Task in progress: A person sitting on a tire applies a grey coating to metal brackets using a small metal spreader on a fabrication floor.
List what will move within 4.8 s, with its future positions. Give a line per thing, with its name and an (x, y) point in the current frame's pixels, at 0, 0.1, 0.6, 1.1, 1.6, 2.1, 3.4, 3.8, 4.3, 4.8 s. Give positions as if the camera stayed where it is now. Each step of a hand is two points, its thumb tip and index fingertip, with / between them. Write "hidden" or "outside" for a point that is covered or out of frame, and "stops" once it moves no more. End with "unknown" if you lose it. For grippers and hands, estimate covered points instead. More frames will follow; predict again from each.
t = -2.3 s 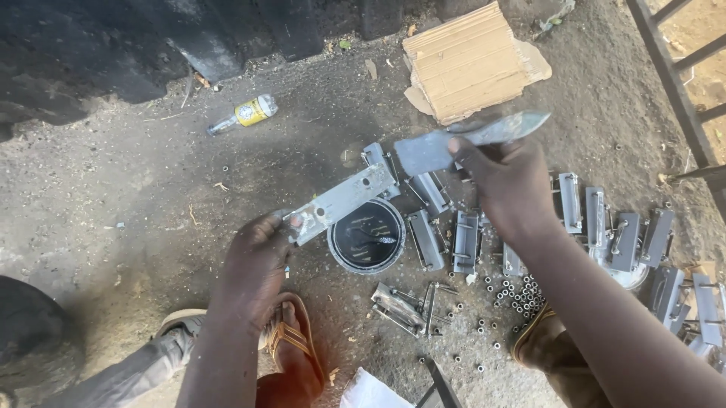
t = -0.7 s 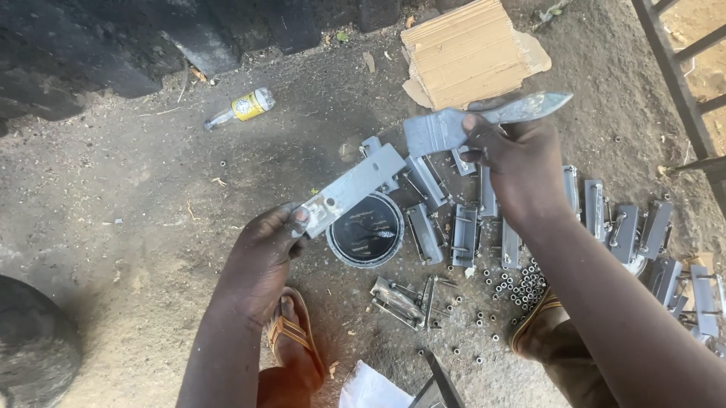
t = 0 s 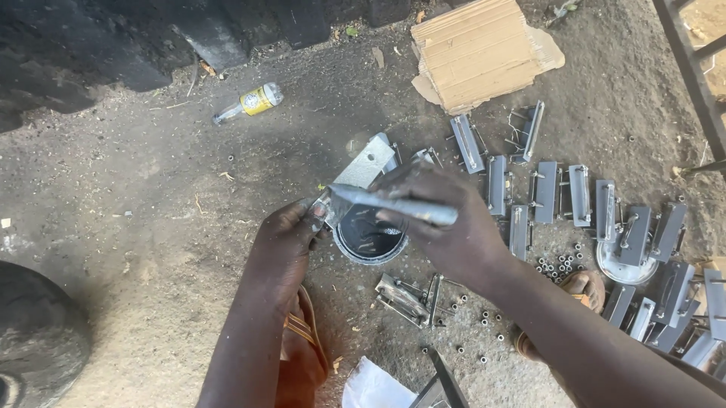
grey metal angle bracket with holes: (355, 179) (352, 178) (370, 197) (356, 187) (384, 180) (397, 175) (411, 154) (405, 150) (422, 140) (423, 143)
grey-coated flat paintbrush: (391, 204) (389, 216) (433, 152) (469, 126) (517, 100) (493, 138) (510, 145) (530, 146) (512, 167) (530, 166)
left hand: (320, 213)/(320, 202) (318, 208)/(330, 209) (341, 217)/(356, 208) (325, 213)/(334, 215) (339, 209)/(352, 217) (356, 200)/(367, 207) (361, 201)/(374, 191) (356, 204)/(367, 191) (363, 199)/(368, 194) (367, 203)/(373, 197)
right hand: (380, 221)/(376, 213) (383, 229)/(375, 212) (424, 164)/(421, 169) (469, 139)/(459, 118) (496, 110)/(492, 100) (489, 149)/(481, 130) (501, 150)/(494, 148) (499, 163)/(508, 150) (501, 177)/(507, 167) (528, 173)/(530, 159)

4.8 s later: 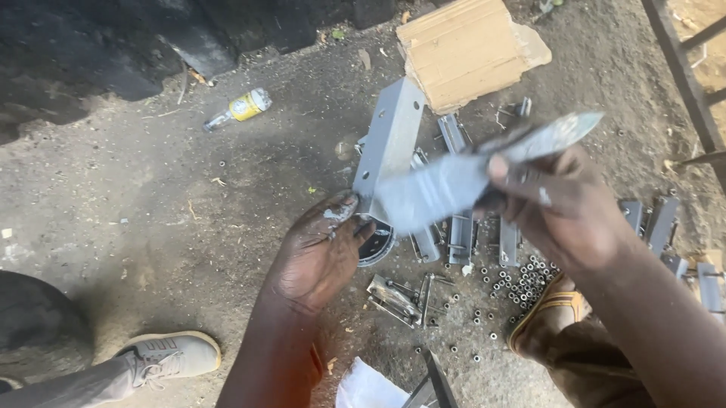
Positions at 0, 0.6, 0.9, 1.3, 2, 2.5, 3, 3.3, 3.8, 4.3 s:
grey metal angle bracket with holes: (389, 147) (398, 176) (372, 162) (409, 181) (402, 177) (399, 195) (418, 194) (403, 186) stops
grey-coated flat paintbrush: (488, 168) (557, 104) (446, 257) (564, 133) (575, 123) (493, 159) (537, 121) (450, 191) (526, 138) (436, 203)
left hand: (336, 208)/(342, 201) (328, 206)/(344, 204) (310, 198)/(330, 199) (334, 215)/(354, 207) (364, 213)/(375, 203) (365, 215)/(365, 209) (374, 233)/(387, 207) (369, 212)/(379, 214) (363, 217)/(374, 208) (364, 220)/(375, 222)
right hand: (486, 174)/(488, 161) (540, 114)/(536, 107) (426, 262)/(432, 251) (527, 146)/(533, 142) (535, 129)/(558, 114) (475, 170)/(478, 161) (520, 125)/(529, 114) (453, 198)/(437, 198) (509, 143)/(507, 140) (459, 214)/(425, 205)

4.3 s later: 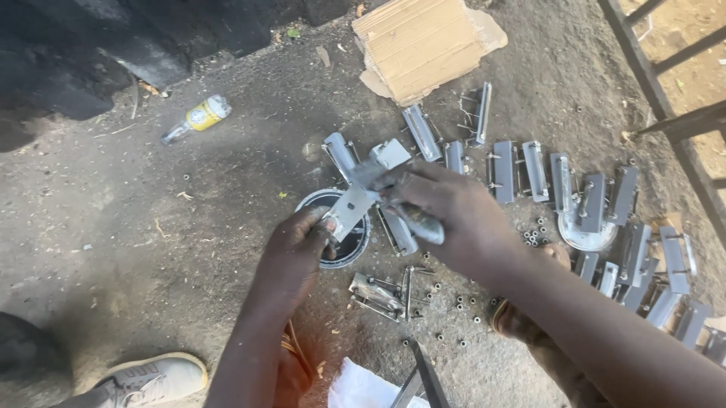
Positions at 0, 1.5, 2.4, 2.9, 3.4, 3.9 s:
grey metal angle bracket with holes: (365, 190) hidden (374, 213) (247, 191) (197, 211) (186, 203)
grey-coated flat paintbrush: (397, 202) (382, 231) (368, 250) (392, 200) (328, 227) (325, 222)
left hand: (331, 225)/(344, 226) (364, 248)/(362, 244) (355, 241)/(366, 257) (239, 232)/(247, 243) (188, 243)/(212, 249) (186, 241)/(207, 253)
right hand: (422, 210)/(386, 205) (392, 239)/(384, 225) (363, 242)/(367, 239) (378, 197)/(384, 201) (330, 231)/(333, 224) (326, 225)/(334, 218)

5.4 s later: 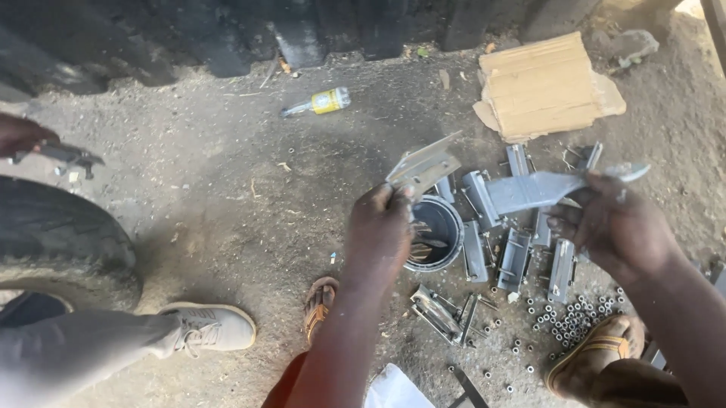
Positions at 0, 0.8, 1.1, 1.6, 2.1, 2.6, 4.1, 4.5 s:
grey metal angle bracket with holes: (424, 167) (533, 182) (506, 180) (483, 177) (496, 175) (496, 172) (499, 204) (496, 197)
grey-coated flat paintbrush: (567, 185) (582, 186) (613, 167) (604, 161) (618, 159) (649, 151) (545, 202) (540, 192)
left hand: (405, 189)/(418, 195) (497, 198)/(500, 213) (465, 198)/(472, 209) (447, 202)/(459, 200) (456, 202)/(465, 208) (455, 200)/(462, 205) (477, 213)/(479, 216) (469, 209)/(482, 215)
right hand: (580, 179)/(568, 187) (607, 173)/(579, 180) (620, 156)/(599, 159) (581, 167)/(583, 159) (628, 153)/(609, 154) (654, 146)/(634, 144) (555, 210)/(537, 193) (556, 204)/(545, 190)

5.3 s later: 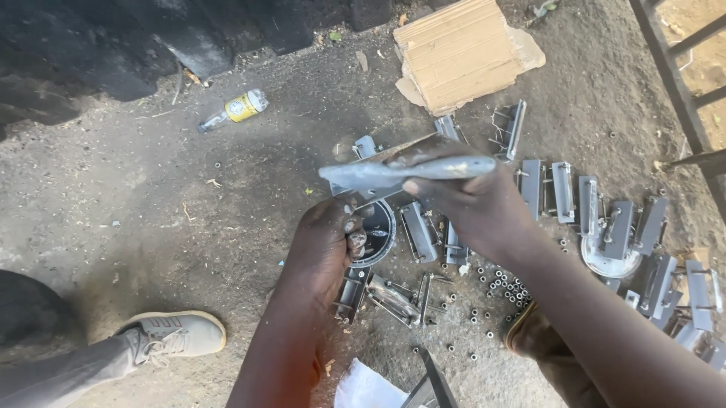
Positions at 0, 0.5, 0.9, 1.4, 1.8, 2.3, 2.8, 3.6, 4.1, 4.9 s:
grey metal angle bracket with holes: (380, 173) (376, 175) (369, 160) (367, 164) (374, 156) (368, 159) (376, 159) (268, 185) (234, 191) (285, 186)
grey-coated flat paintbrush: (406, 172) (412, 162) (472, 119) (429, 146) (386, 199) (426, 171) (398, 199) (372, 208) (350, 221) (399, 213)
left hand: (349, 208)/(359, 204) (349, 210)/(358, 204) (330, 209)/(345, 199) (332, 204)/(343, 194) (334, 211)/(348, 192) (337, 204)/(345, 199) (337, 208)/(349, 201) (243, 212)/(256, 225) (214, 216)/(235, 217) (259, 211)/(282, 215)
right hand: (404, 179)/(402, 167) (403, 177)/(407, 159) (462, 134)/(462, 120) (420, 167)/(430, 142) (399, 214)/(380, 202) (422, 188)/(417, 180) (411, 207)/(393, 193) (376, 221)/(371, 203) (356, 226)/(345, 221) (405, 217)/(407, 213)

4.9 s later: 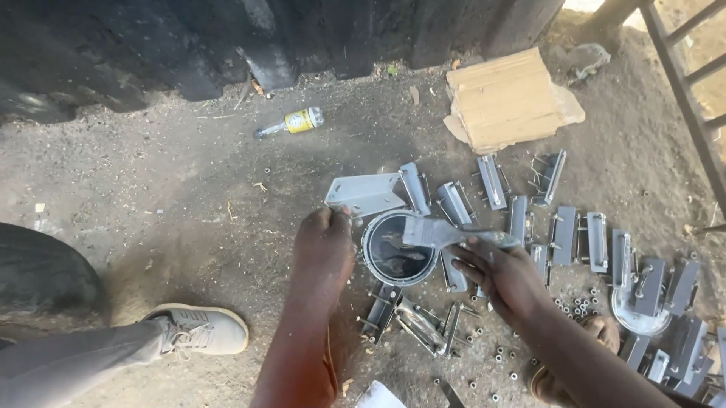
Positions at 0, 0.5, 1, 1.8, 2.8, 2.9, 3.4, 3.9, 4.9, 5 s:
grey metal angle bracket with holes: (365, 194) (407, 201) (429, 209) (427, 187) (416, 184) (420, 185) (417, 183) (425, 188) stops
grey-coated flat paintbrush: (459, 236) (468, 197) (475, 207) (463, 189) (544, 158) (528, 161) (555, 153) (538, 157) (561, 147) (559, 150)
left hand: (341, 213)/(354, 221) (375, 223)/(383, 236) (407, 223)/(414, 236) (401, 211)/(405, 221) (375, 230)/(381, 216) (381, 228)/(385, 216) (377, 223)/(382, 214) (387, 221)/(395, 209) (385, 219)/(390, 213) (386, 217)/(389, 212)
right hand: (469, 240)/(464, 237) (487, 216)/(487, 189) (494, 223)/(479, 211) (478, 195)/(471, 177) (560, 170)/(552, 154) (551, 176)/(542, 158) (568, 170)/(557, 145) (559, 165)/(545, 152) (573, 157)/(574, 139) (574, 157)/(576, 138)

